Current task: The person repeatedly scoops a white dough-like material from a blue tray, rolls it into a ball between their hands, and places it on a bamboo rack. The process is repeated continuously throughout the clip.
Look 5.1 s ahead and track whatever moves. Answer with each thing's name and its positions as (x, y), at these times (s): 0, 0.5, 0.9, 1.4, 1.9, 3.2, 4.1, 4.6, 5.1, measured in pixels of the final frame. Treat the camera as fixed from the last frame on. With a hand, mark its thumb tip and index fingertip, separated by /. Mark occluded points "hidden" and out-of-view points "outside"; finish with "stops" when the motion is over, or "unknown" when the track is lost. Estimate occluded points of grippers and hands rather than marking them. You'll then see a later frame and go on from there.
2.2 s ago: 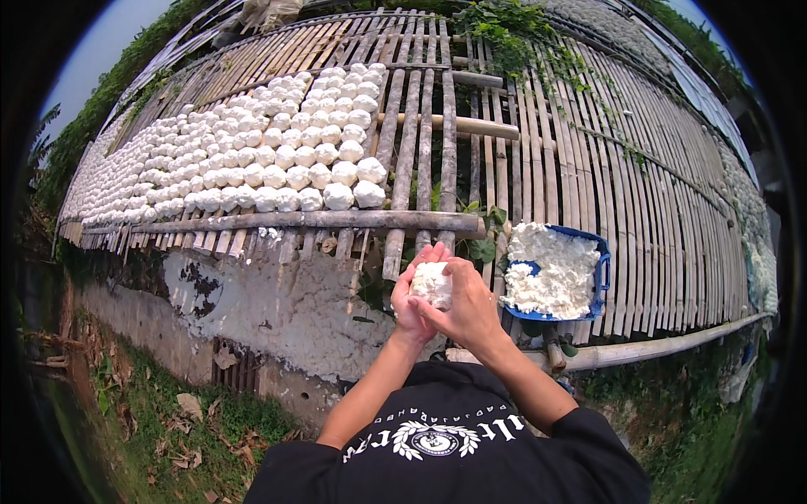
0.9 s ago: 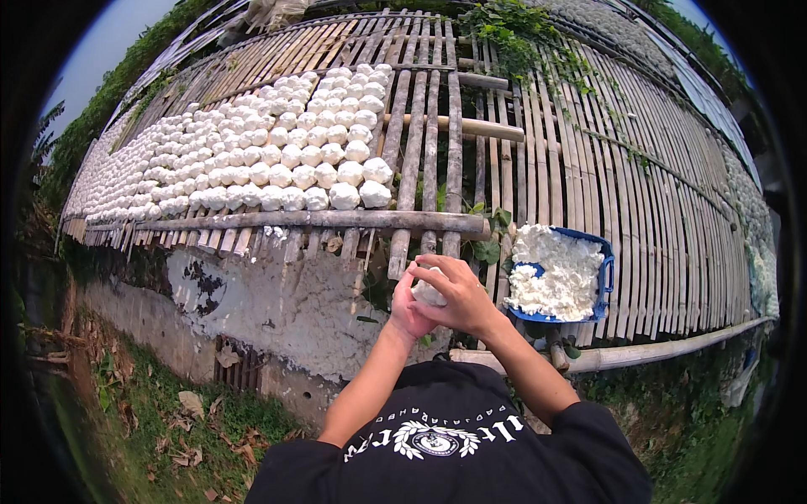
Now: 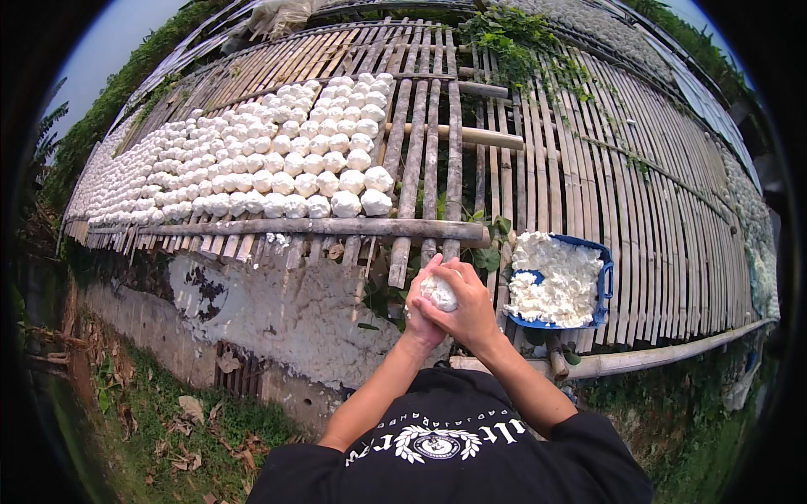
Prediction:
white dough ball: (438, 294) (443, 289) (441, 302) (441, 287) (440, 287) (382, 172) (384, 160) stops
left hand: (415, 269)/(443, 256) (417, 270)/(449, 261) (428, 272)/(462, 265) (424, 267)/(457, 258) (426, 258)/(464, 255) (451, 232)/(444, 224) (435, 231)/(431, 226) stops
right hand: (429, 298)/(439, 267) (429, 301)/(435, 269) (429, 311)/(426, 293) (429, 296)/(432, 271) (431, 302)/(429, 278) (374, 158)/(373, 146) (527, 258)/(562, 257) (529, 262)/(553, 256) (563, 278)/(577, 267)

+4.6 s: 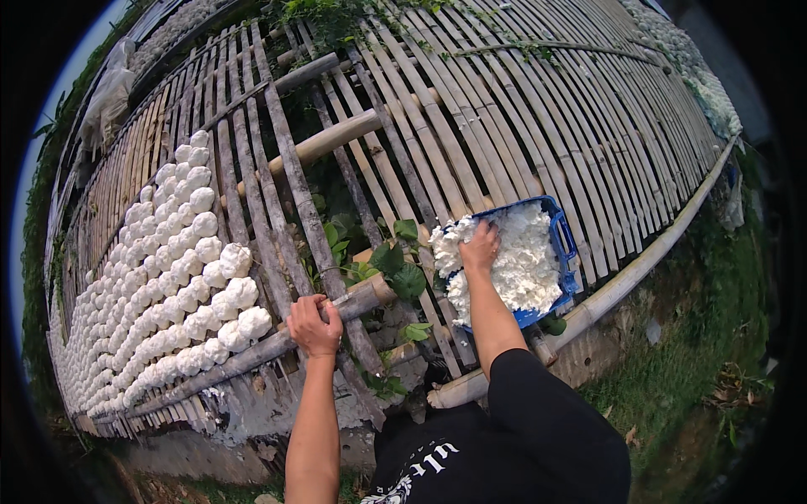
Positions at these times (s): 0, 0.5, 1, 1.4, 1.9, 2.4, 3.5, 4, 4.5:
white dough ball: hidden (520, 235) (480, 332) (383, 399) (359, 406) (341, 431) (343, 432) (338, 418) (336, 423)
left hand: (329, 305)/(322, 301) (329, 301)/(323, 297) (395, 331)/(428, 318) (358, 374)/(376, 357) (323, 400)/(345, 371) (319, 420)/(325, 390) (309, 409)/(337, 393) (315, 402)/(331, 377) unknown
right hand: (461, 241)/(485, 220) (507, 247)/(519, 222) (506, 339)/(474, 292) (376, 419)/(368, 391) (359, 430)/(334, 399) (339, 449)/(319, 427) (339, 455)/(312, 440) (330, 434)/(318, 423) (332, 430)/(314, 418)

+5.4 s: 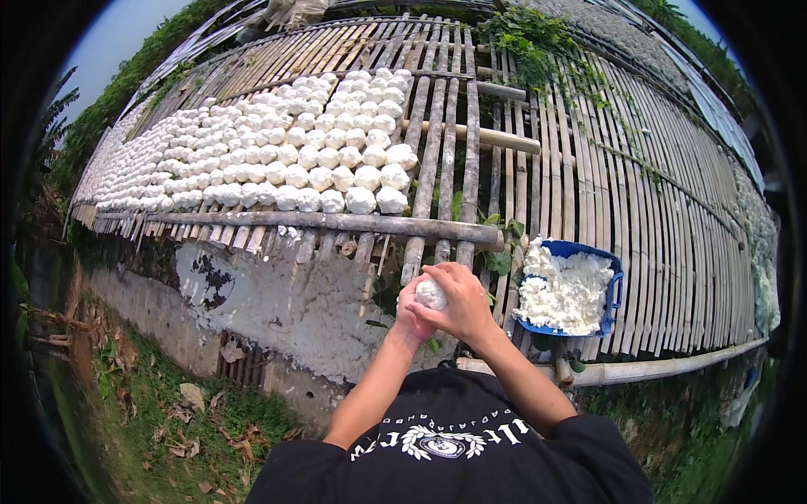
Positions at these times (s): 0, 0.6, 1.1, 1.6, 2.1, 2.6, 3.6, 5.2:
white dough ball: (430, 295) (424, 297) (427, 296) (464, 236) (422, 138) (397, 139) stops
left hand: (413, 272)/(442, 261) (410, 271)/(433, 252) (412, 269)/(440, 255) (415, 216)/(454, 228) (455, 223)/(443, 213) (453, 226)/(442, 216) (433, 219)/(428, 216) (480, 288)/(492, 292)
right hand: (421, 301)/(425, 271) (412, 308)/(409, 281) (415, 308)/(407, 288) (456, 238)/(452, 218) (412, 138)/(418, 127) (394, 133)/(395, 117) (539, 305)/(555, 290) (530, 301)/(539, 279)

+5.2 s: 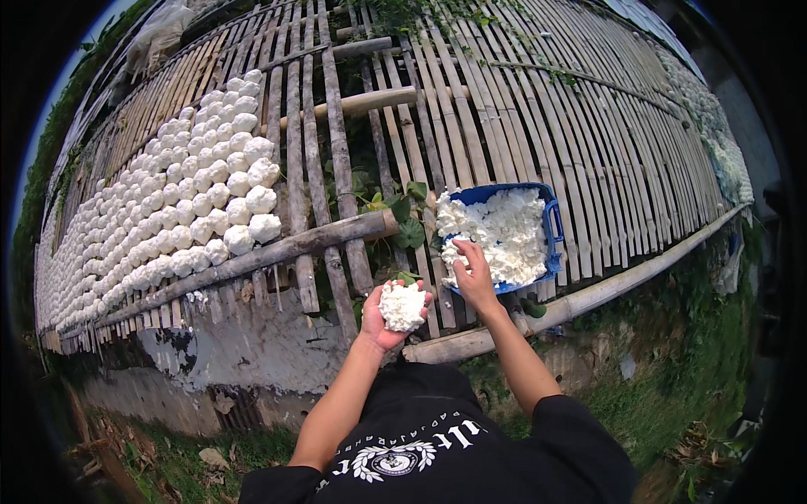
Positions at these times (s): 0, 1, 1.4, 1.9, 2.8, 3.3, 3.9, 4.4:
white dough ball: (402, 306) (398, 286) (385, 298) (347, 321) (341, 304) (345, 310) (344, 297) (334, 316)
left hand: (388, 281)/(402, 282) (383, 270)/(398, 265) (347, 282)/(376, 274) (325, 288)/(357, 266) (321, 287)/(342, 259) (317, 285)/(350, 254) (321, 281)/(348, 261) (326, 282)/(350, 267)
right hand: (452, 272)/(456, 242) (395, 289)/(403, 264) (380, 313)/(368, 284) (338, 325)/(325, 304) (329, 316)/(321, 290) (327, 326)/(320, 294) (332, 313)/(326, 285) (321, 323)/(310, 292)

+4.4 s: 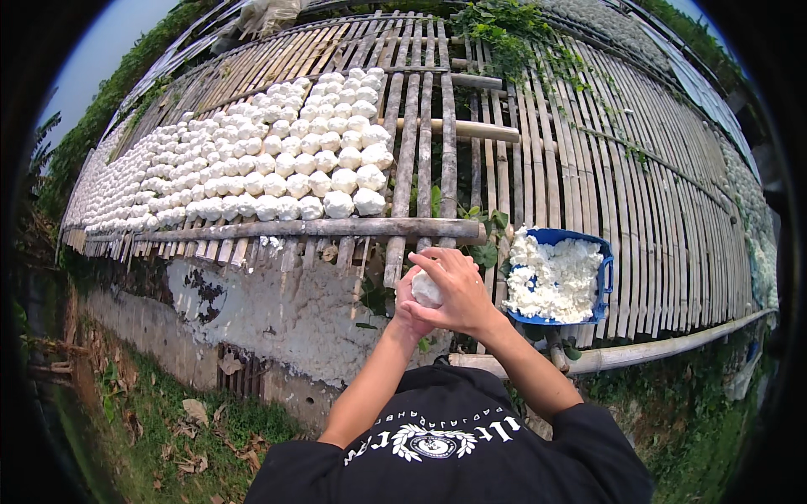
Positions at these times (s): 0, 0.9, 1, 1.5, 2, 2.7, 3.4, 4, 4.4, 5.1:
white dough ball: (427, 289) (430, 280) (437, 278) (460, 229) (401, 120) (380, 121) stops
white dough ball: hidden hidden hidden hidden hidden hidden hidden hidden (553, 282) (472, 297)
left hand: (423, 261)/(448, 254) (416, 257)/(451, 252) (412, 257)/(448, 251) (416, 208)/(446, 220) (437, 215)/(423, 208) (424, 217)/(412, 209) (411, 213)/(403, 209) (414, 210)/(407, 209) (422, 208)/(414, 201) (452, 269)/(473, 264)
right hand: (415, 290)/(416, 260) (421, 283)/(419, 261) (421, 286)/(417, 264) (452, 223)/(448, 214) (393, 117)/(399, 113) (493, 196)/(496, 185) (508, 266)/(525, 258) (519, 297)/(536, 286) (548, 280)/(552, 278) (458, 290)/(461, 276)

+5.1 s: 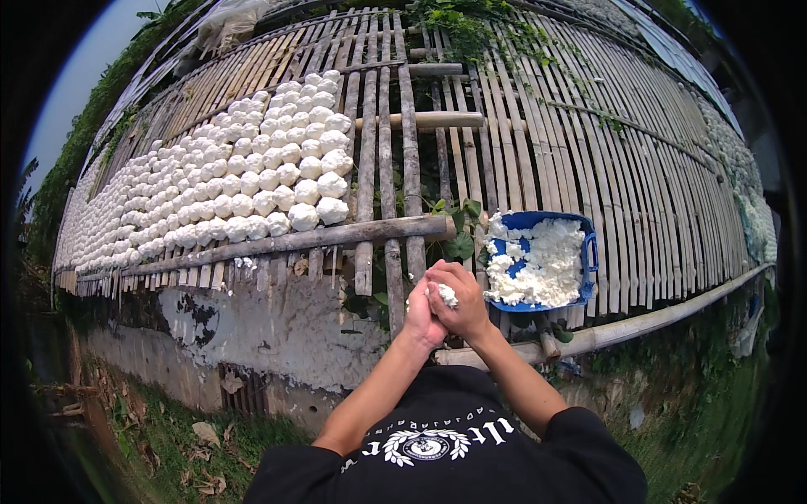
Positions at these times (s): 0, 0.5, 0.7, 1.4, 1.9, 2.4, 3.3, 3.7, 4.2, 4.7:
white dough ball: (445, 295) (404, 283) (389, 287) (381, 294) (380, 296) (378, 301) (379, 310) (377, 303) (378, 314) (373, 303)
left hand: (423, 269)/(443, 261) (374, 273)/(389, 247) (368, 267)/(394, 245) (362, 267)/(401, 249) (357, 267)/(401, 252) (353, 274)/(399, 253) (347, 275)/(388, 251) (344, 278)/(378, 250) stops
right hand: (427, 291)/(429, 276) (380, 286)/(389, 263) (378, 290)/(376, 272) (362, 303)/(357, 276) (367, 315)/(362, 284) (367, 317)/(357, 286) (368, 325)/(359, 294) (370, 320)/(359, 285) (368, 333)/(352, 298) (369, 316)/(354, 292)

